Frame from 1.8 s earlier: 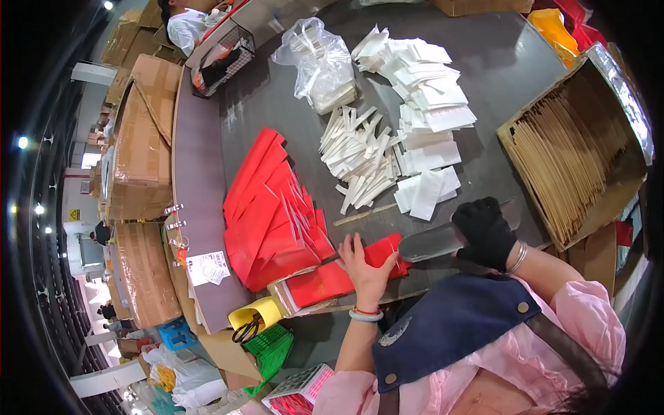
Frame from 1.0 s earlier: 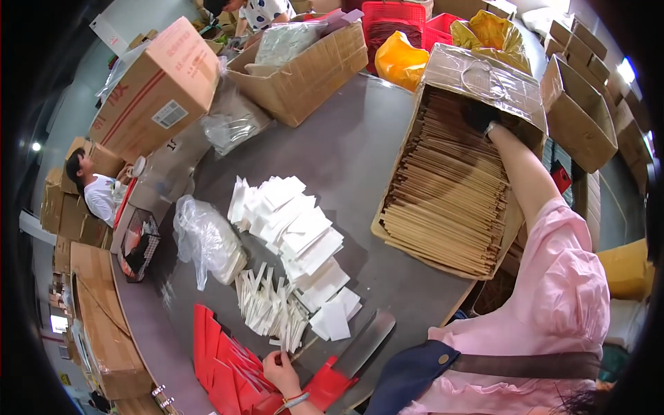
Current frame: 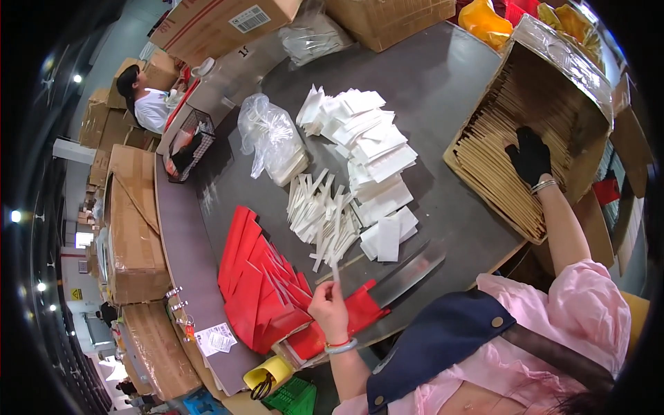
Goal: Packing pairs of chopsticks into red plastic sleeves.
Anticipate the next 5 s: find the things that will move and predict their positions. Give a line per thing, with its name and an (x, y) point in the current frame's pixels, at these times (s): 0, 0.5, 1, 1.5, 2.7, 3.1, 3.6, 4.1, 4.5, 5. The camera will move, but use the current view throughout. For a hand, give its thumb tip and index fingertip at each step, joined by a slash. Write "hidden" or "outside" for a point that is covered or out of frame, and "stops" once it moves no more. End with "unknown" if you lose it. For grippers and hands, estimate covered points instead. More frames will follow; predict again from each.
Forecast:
flat translucent guide scoop: (407, 277) (407, 277) (407, 277) (407, 277) (421, 247) (416, 270) stops
red plastic sleeve: (348, 315) (348, 315) (348, 315) (327, 332) (252, 303) (244, 296) hidden hidden hidden hidden
white folded napkin: (388, 239) (386, 239) (389, 256) (402, 276) hidden hidden hidden hidden hidden hidden
paper-wrapped toothpick: hidden hidden hidden hidden hidden hidden (315, 248) (316, 249) (317, 259) (328, 264)
left hand: (336, 283)/(333, 283) (389, 250)/(376, 251) (380, 269)/(374, 258) (388, 297)/(372, 276) (287, 296)/(278, 282) (380, 297)/(337, 288) (327, 263)/(322, 260) (320, 267)/(314, 261) (314, 269)/(311, 270) (334, 265)/(332, 262)
right hand: (506, 142)/(518, 129) (543, 165)/(545, 154) (538, 164)/(538, 153) (469, 224)/(459, 215) (433, 259)/(431, 226) (425, 283)/(416, 255) (439, 249)/(437, 230) (535, 170)/(537, 158) (517, 186)/(521, 182) (565, 237)/(566, 230)

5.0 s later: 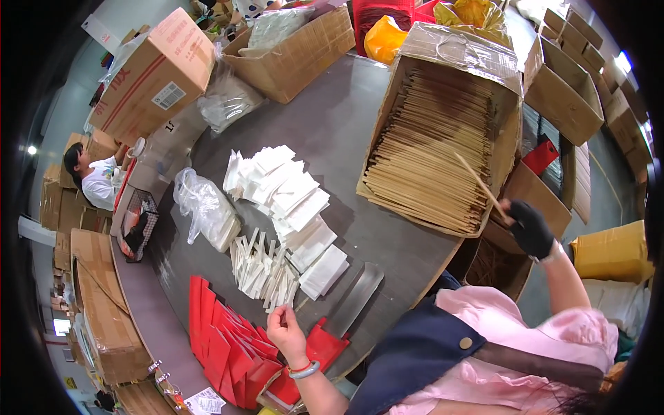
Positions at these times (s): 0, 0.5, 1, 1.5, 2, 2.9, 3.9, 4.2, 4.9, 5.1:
red plastic sleeve: (314, 353) (314, 353) (314, 353) (302, 367) (311, 361) (220, 353) hidden hidden hidden hidden
red plastic sleeve: hidden hidden hidden hidden hidden (297, 369) (299, 366) (299, 366) (304, 365) (309, 359)
pair of wooden chopsticks: (482, 186) (445, 221) (402, 257) (359, 288) (359, 303) hidden hidden hidden hidden hidden
white folded napkin: hidden (327, 263) (326, 267) (356, 300) (354, 298) hidden hidden hidden hidden hidden
white folded napkin: hidden hidden hidden hidden hidden hidden (330, 266) (332, 266) (356, 305) (352, 302)
paper-wrapped toothpick: (282, 309) (315, 293) hidden hidden hidden hidden hidden hidden hidden hidden
left hand: (288, 309)/(286, 307) (323, 286)/(313, 282) (325, 283)/(315, 281) (349, 327)/(328, 315) (360, 323)/(336, 303) (339, 328)/(297, 329) (322, 283)/(314, 282) (327, 284)/(315, 281) (360, 328)/(331, 311) (357, 322)/(333, 304)
right hand: (508, 219)/(507, 212) (483, 184)/(481, 170) (467, 165)/(465, 155) (401, 261)/(386, 260) (375, 288)/(369, 281) (378, 299)/(361, 276) (467, 158)/(465, 146) (469, 150)/(471, 143) (373, 289)/(368, 284) (363, 302)/(358, 293)

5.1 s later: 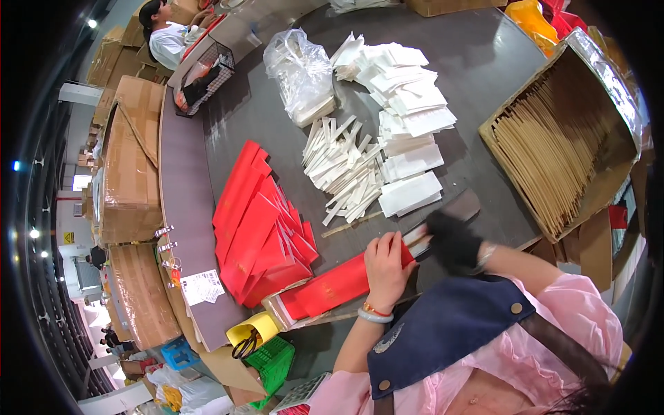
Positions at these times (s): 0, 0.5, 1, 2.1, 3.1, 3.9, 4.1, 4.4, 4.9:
flat translucent guide scoop: (448, 216) (448, 212) (436, 243) (440, 226) (440, 226) (441, 231) (433, 240) (409, 250) (429, 237)
red plastic sleeve: (343, 281) (255, 247) (243, 245) hidden hidden hidden hidden hidden hidden
red plastic sleeve: hidden (343, 279) (327, 288) (326, 290) (336, 286) (248, 269) stops
left hand: (410, 263)/(398, 233) (297, 246)/(297, 228) (388, 263)/(344, 245) (392, 209)/(381, 199) (408, 262)/(396, 234) (389, 260)/(346, 245) (389, 262)/(347, 244) (368, 228)/(347, 213) (344, 220)/(339, 215)
right hand: (426, 245)/(425, 233) (454, 231)/(454, 196) (436, 265)/(427, 233) (578, 165)/(579, 156) (421, 254)/(416, 238) (443, 247)/(438, 214) (432, 261)/(424, 228) (425, 250)/(418, 217) (566, 165)/(569, 157)

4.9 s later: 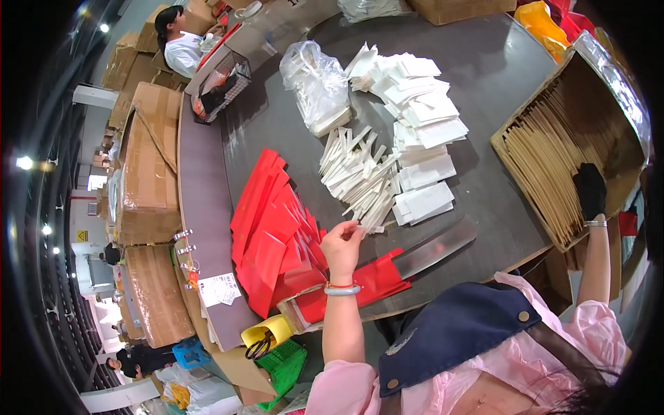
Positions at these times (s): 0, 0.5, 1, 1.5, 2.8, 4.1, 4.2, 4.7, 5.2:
flat translucent guide scoop: (436, 249) (436, 249) (436, 249) (436, 249) (446, 248) (444, 244) (444, 244) (444, 244) (447, 237)
red plastic sleeve: (355, 285) (355, 285) (346, 291) (348, 292) (264, 252) hidden hidden hidden hidden
pair of wooden chopsticks: hidden hidden hidden hidden hidden (516, 170) (460, 216) (438, 240) hidden
white folded napkin: (424, 202) (429, 201) (435, 249) (430, 252) hidden hidden hidden hidden hidden
white folded napkin: hidden hidden hidden hidden (425, 201) (433, 249) (430, 249) (428, 250) hidden
paper-wrapped toothpick: (364, 219) (420, 195) hidden hidden hidden hidden hidden hidden hidden
left hand: (360, 227)/(355, 222) (414, 213)/(407, 201) (421, 260)/(415, 249) (418, 277)/(403, 247) (403, 267)/(364, 249) (421, 261)/(412, 248) (419, 267)/(409, 251) (420, 275)/(404, 245) (412, 271)/(415, 249)
right hand: (578, 173)/(581, 164) (582, 176)/(585, 163) (577, 177)/(578, 162) (462, 232)/(461, 228) (425, 280)/(418, 250) (552, 188)/(551, 174) (507, 210)/(502, 199) (457, 235)/(458, 232) (442, 261)/(433, 230)

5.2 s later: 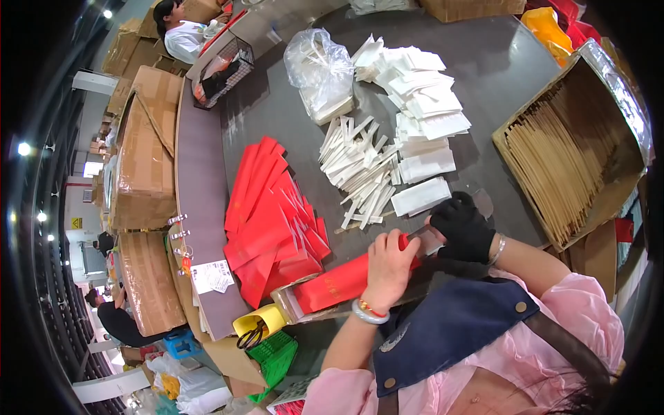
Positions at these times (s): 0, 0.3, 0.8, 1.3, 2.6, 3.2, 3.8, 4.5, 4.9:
flat translucent guide scoop: (444, 230) (460, 194) (454, 233) (432, 246) (432, 246) (439, 235) (454, 231) (432, 244) (432, 244)
red plastic sleeve: (345, 279) (262, 237) (255, 239) (255, 239) hidden hidden hidden hidden hidden
red plastic sleeve: hidden (365, 267) (338, 284) (331, 289) (336, 284) (347, 279) (261, 240) hidden hidden
left hand: (408, 263)/(412, 241) (350, 237)/(338, 223) (397, 261)/(358, 243) (368, 226)/(356, 218) (403, 273)/(390, 246) (410, 261)/(414, 241) (395, 259)/(359, 240) (350, 223)/(345, 222) (397, 209)/(391, 203)
right hand: (439, 255)/(431, 223) (467, 217)/(473, 180) (454, 250)/(453, 217) (463, 223)/(463, 196) (465, 236)/(460, 228) (435, 254)/(427, 223) (453, 247)/(452, 213) (528, 187)/(532, 165) (576, 180)/(579, 170)

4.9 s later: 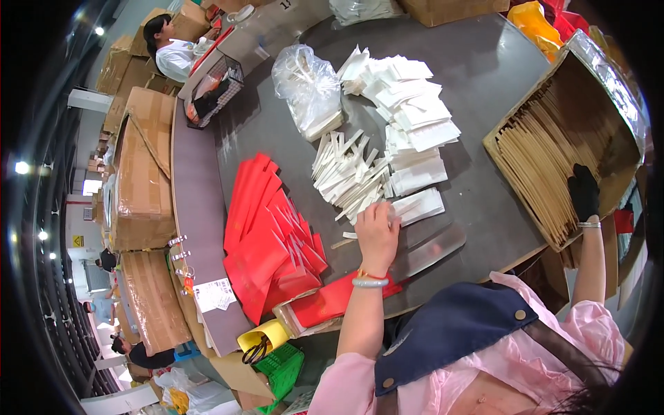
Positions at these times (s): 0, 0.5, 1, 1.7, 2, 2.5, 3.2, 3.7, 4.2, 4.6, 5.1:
flat translucent guide scoop: (431, 251) (431, 251) (431, 251) (437, 242) (448, 228) (427, 255) (430, 251) (430, 251) (430, 251) (430, 251) (431, 261)
red plastic sleeve: (336, 298) (336, 298) (336, 297) (343, 295) (279, 267) stops
red plastic sleeve: hidden hidden hidden hidden (359, 284) (338, 294) (337, 295) (337, 295) (339, 296) (344, 292) (353, 288)
pair of wooden chopsticks: hidden hidden hidden hidden hidden hidden hidden (579, 132) (423, 254) hidden hidden
white folded napkin: (417, 206) (413, 206) (423, 255) hidden hidden hidden hidden hidden hidden hidden hidden
white folded napkin: hidden hidden hidden hidden hidden (414, 204) (417, 204) (422, 215) (419, 256) hidden hidden
paper-wrapped toothpick: hidden hidden (364, 232) (364, 232) (364, 232) (364, 232) (391, 213) hidden hidden hidden hidden
left hand: (393, 220)/(387, 214) (402, 225)/(392, 221) (404, 282)/(389, 258) (396, 275)/(401, 258) (333, 260)/(318, 243) (394, 268)/(356, 252) (397, 219)/(391, 212) (410, 238)/(400, 234) (409, 278)/(395, 252) (417, 274)/(404, 242) (413, 275)/(416, 250)
right hand: (574, 177)/(576, 167) (584, 176)/(587, 167) (471, 238)/(463, 231) (443, 263)/(430, 230) (457, 242)/(453, 208) (430, 273)/(424, 243) (575, 175)/(577, 166) (588, 171)/(589, 162) (452, 245)/(450, 239) (430, 255)/(429, 247) (432, 269)/(426, 237)

